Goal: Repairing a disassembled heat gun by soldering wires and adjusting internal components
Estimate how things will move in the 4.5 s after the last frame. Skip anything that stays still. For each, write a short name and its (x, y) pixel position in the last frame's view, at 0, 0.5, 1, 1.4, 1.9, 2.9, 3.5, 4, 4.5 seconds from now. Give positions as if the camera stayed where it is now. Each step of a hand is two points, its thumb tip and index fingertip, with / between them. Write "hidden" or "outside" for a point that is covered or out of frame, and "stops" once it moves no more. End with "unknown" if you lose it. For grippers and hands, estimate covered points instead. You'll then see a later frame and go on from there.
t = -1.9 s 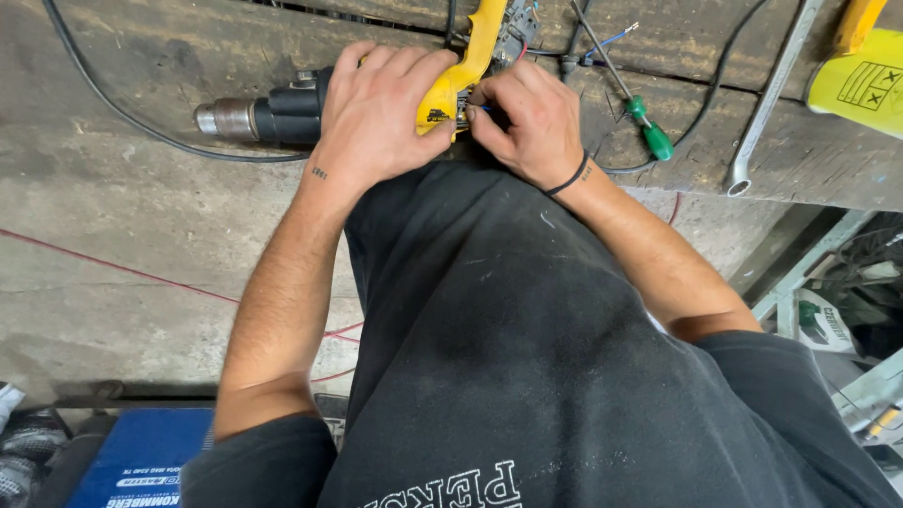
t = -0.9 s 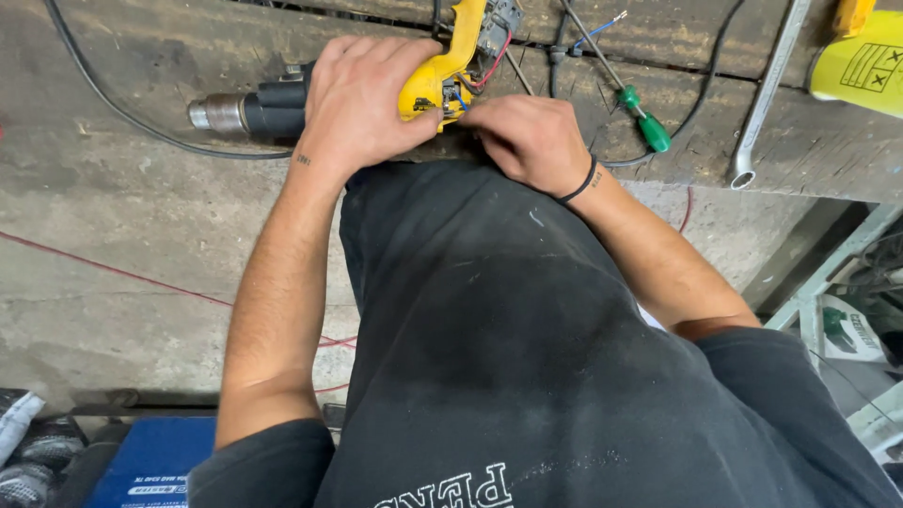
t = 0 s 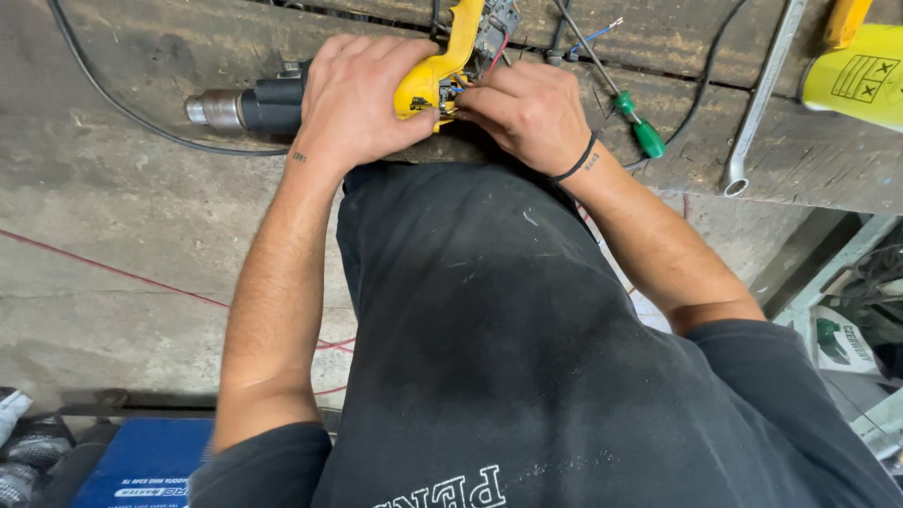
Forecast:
left hand: (429, 116)/(435, 56) (428, 116)/(434, 54) (429, 116)/(434, 54) (429, 116)/(434, 55) (428, 116)/(435, 57) (433, 119)/(434, 58) (435, 118)/(437, 62) (435, 120)/(435, 58) (445, 115)/(448, 69)
right hand: (455, 110)/(462, 98) (465, 102)/(464, 96) (458, 107)/(460, 101) (461, 105)/(463, 101) (461, 106)/(461, 100) (458, 109)/(455, 102) (462, 107)/(451, 102) (467, 112)/(463, 100) (473, 104)/(474, 95)

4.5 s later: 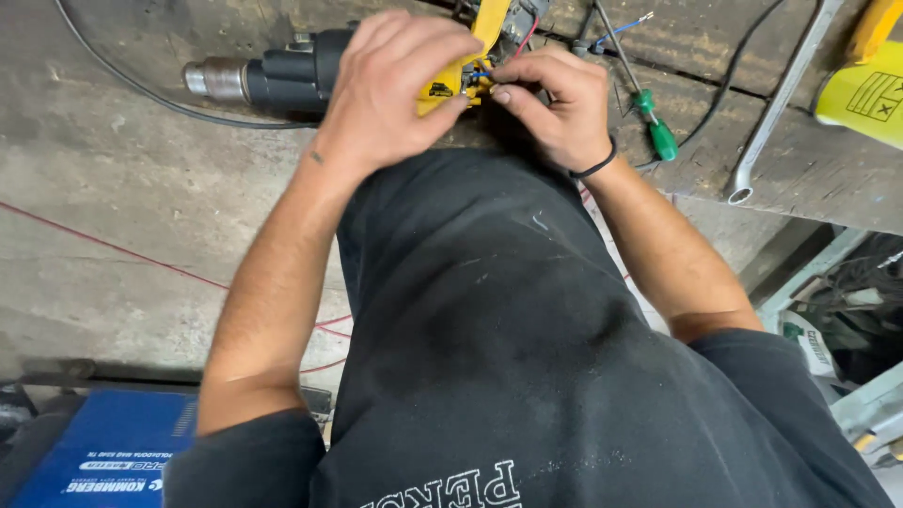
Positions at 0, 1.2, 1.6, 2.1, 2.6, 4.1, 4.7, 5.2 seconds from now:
yellow and black power tool (heat gun): (387, 76) (399, 68) (399, 68) (399, 68) (399, 68) (399, 68) (410, 55) (393, 47)
combination pliers with red and blue handles: hidden hidden hidden hidden hidden (531, 104) (584, 202) (528, 158)
left hand: (467, 97)/(475, 46) (494, 78)/(484, 73) (482, 84)/(484, 82) (488, 90)/(487, 81) (323, 98)/(325, 80) (493, 194)/(503, 136) (495, 75)/(509, 66) (479, 60)/(493, 62)
right hand: (496, 86)/(498, 77) (492, 80)/(487, 66) (550, 82)/(548, 98) (601, 128)/(600, 129) (593, 139)/(594, 143) (488, 164)/(523, 49) (537, 216)/(554, 177) (531, 187)/(550, 165)

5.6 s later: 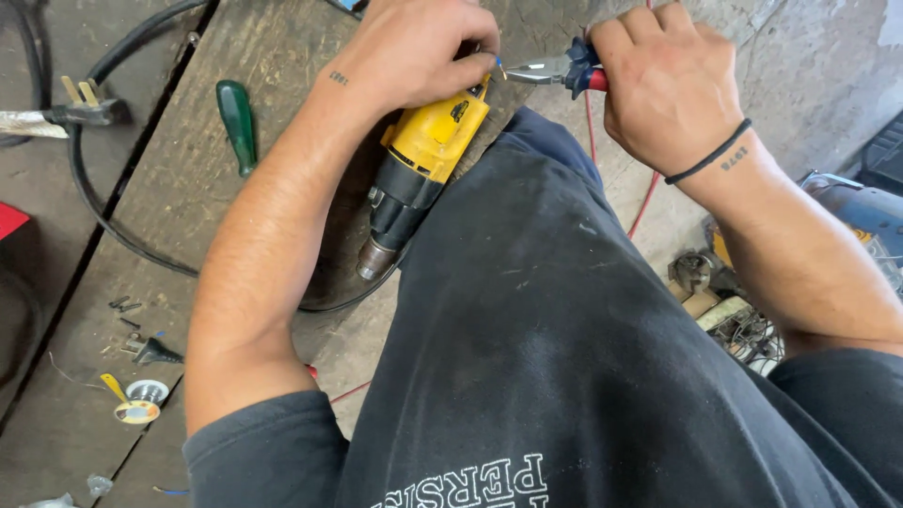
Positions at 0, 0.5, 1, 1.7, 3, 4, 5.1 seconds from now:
yellow and black power tool (heat gun): (432, 137) (434, 137) (429, 136) (444, 112) (429, 140) (423, 140) (423, 131)
combination pliers with red and blue handles: (583, 69) (575, 67) (569, 65) (558, 102) (550, 75) stops
left hand: (488, 62)/(485, 60) (483, 76)/(473, 71) (491, 76)/(477, 73) (506, 113)/(472, 96) (489, 82)/(480, 97) (487, 87)/(476, 95) (485, 95)/(468, 83)
right hand: (614, 73)/(612, 54) (609, 67)/(610, 61) (607, 66)/(607, 56) (574, 134)/(557, 118) (585, 95)/(545, 69) (576, 99)/(543, 65) (571, 101)/(553, 70)

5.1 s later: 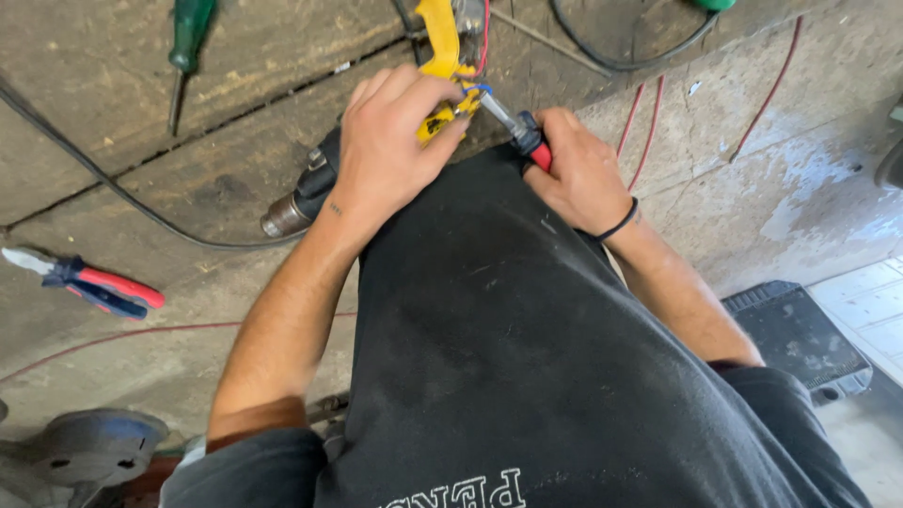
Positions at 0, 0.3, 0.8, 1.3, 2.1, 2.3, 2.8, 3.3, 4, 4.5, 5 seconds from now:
yellow and black power tool (heat gun): (389, 124) (404, 127) (411, 124) (416, 125) (420, 119) (419, 110) (418, 101) (419, 96) (407, 103) (405, 108) (400, 112)
combination pliers with red and blue handles: (525, 135) (523, 134) (511, 149) (506, 155) (507, 150) (501, 144) stops
left hand: (463, 124)/(452, 105) (448, 163)/(404, 67) (446, 145)/(406, 71) (451, 147)/(408, 71) (453, 141)/(414, 67) (454, 134)/(411, 62) (454, 125)/(412, 58) (455, 124)/(410, 57) (445, 130)/(404, 57) stops
right hand: (534, 169)/(532, 133) (529, 163)/(531, 132) (517, 176)/(519, 144) (510, 190)/(510, 159) (511, 182)/(516, 150) (507, 177)/(511, 136) (505, 167)/(509, 123) (506, 169)/(515, 124) (498, 176)/(509, 139) (502, 177)/(511, 143) (502, 182)/(511, 145)

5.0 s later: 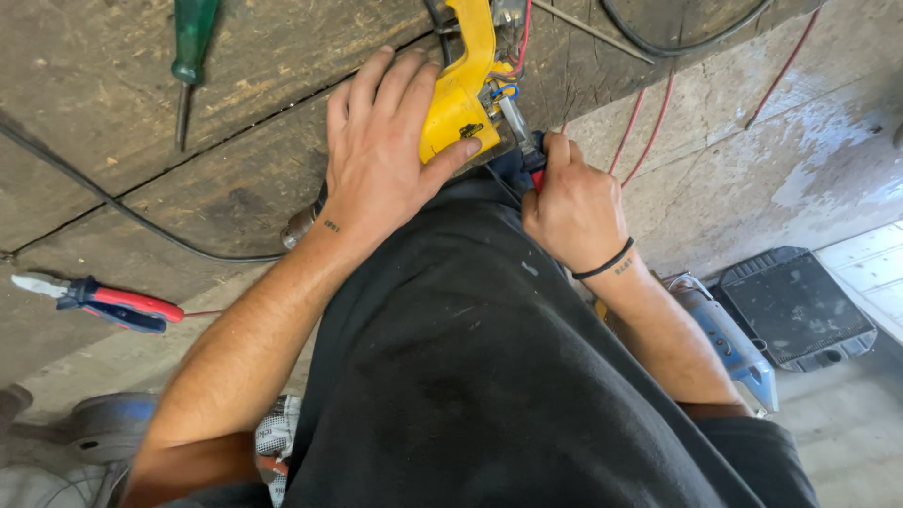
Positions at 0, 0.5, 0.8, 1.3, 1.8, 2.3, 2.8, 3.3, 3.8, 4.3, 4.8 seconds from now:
yellow and black power tool (heat gun): (435, 127) (432, 124) (433, 126) (434, 128) (432, 127) (428, 127) (430, 169) (439, 169) (427, 172) stops
combination pliers with red and blue handles: (532, 152) (537, 145) (536, 149) (548, 142) (546, 139) (603, 126) (575, 97) (580, 70) (573, 89) stops
left hand: (480, 144)/(433, 67) (480, 145)/(434, 68) (480, 146)/(434, 69) (481, 148)/(437, 69) (477, 150)/(436, 70) (476, 149)/(432, 71) (487, 160)/(438, 119) (485, 159)/(455, 124) (483, 154)/(447, 115) stops
right hand: (537, 190)/(548, 150) (549, 183)/(554, 136) (553, 182)/(556, 144) (555, 185)/(553, 131) (546, 172)/(560, 123) (624, 131)/(630, 94) (596, 58)/(572, 22) (625, 37)/(599, 14) (617, 59)/(571, 24) (610, 68)/(581, 43) (601, 70)/(590, 48)

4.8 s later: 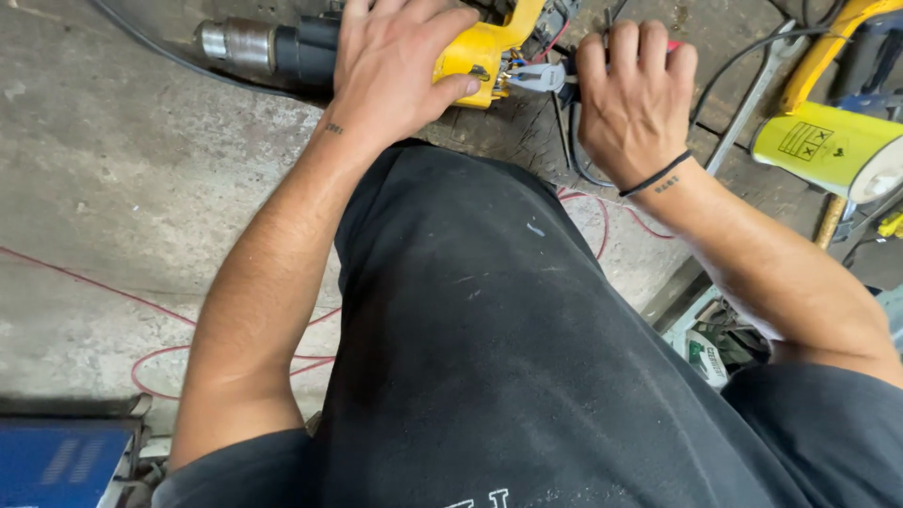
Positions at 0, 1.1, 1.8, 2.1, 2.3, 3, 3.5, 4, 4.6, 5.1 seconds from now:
yellow and black power tool (heat gun): (416, 59) (420, 53) (429, 52) (430, 53) (432, 59) (453, 48) (472, 49) (456, 48) (443, 45) (462, 47)
combination pliers with red and blue handles: (576, 78) (582, 60) (599, 61) (597, 63) (600, 68) (700, 55) (752, 37) stops
left hand: (477, 85)/(477, 19) (481, 81)/(479, 13) (489, 83)/(489, 8) (489, 83)/(489, 9) (491, 81)/(490, 9) (511, 65)/(515, 5) (531, 83)/(550, 66) (505, 81)/(535, 33) (489, 104)/(539, 62) (533, 88)/(525, 73)
right hand: (597, 77)/(603, 53) (601, 55)/(602, 62) (595, 70)/(601, 69) (599, 76)/(598, 76) (596, 72)/(599, 73) (661, 98)/(690, 53) (565, 106)/(562, 91) (548, 81)/(555, 58) (562, 55)/(559, 47) (540, 100)/(540, 92)

